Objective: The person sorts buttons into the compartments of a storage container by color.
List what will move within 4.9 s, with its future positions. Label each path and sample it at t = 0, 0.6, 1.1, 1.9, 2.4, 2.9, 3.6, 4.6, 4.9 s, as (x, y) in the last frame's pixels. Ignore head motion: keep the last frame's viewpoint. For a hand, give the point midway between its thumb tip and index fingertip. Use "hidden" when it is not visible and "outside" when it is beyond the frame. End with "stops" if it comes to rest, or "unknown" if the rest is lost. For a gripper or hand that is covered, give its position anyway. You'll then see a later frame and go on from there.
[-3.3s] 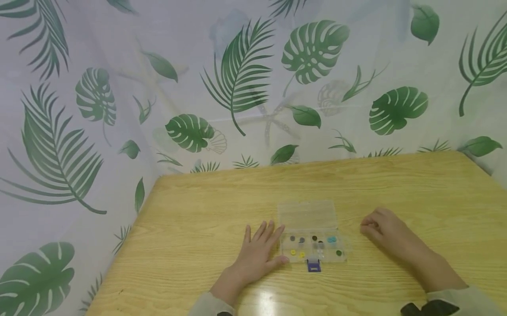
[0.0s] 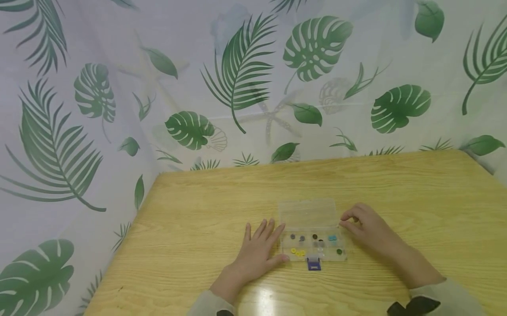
dark green button: hidden hidden (362, 223) (360, 226) (355, 227) (339, 236) (331, 253) stops
right hand: (342, 217) (358, 214) (359, 218) (359, 220) (354, 221) (339, 230) (334, 235) (357, 216) (363, 213)

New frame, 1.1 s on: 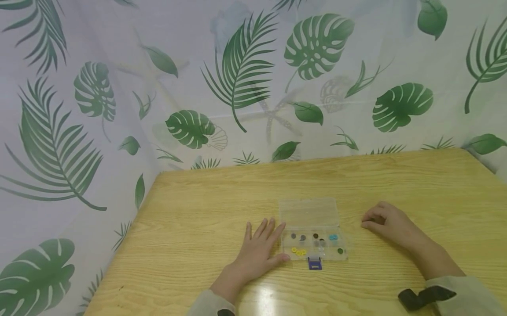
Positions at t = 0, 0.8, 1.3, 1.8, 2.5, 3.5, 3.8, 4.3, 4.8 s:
dark green button: (363, 222) (361, 225) (356, 226) (340, 235) (332, 253) stops
right hand: (360, 217) (360, 219) (355, 221) (340, 230) (335, 234) (359, 215) (364, 212) stops

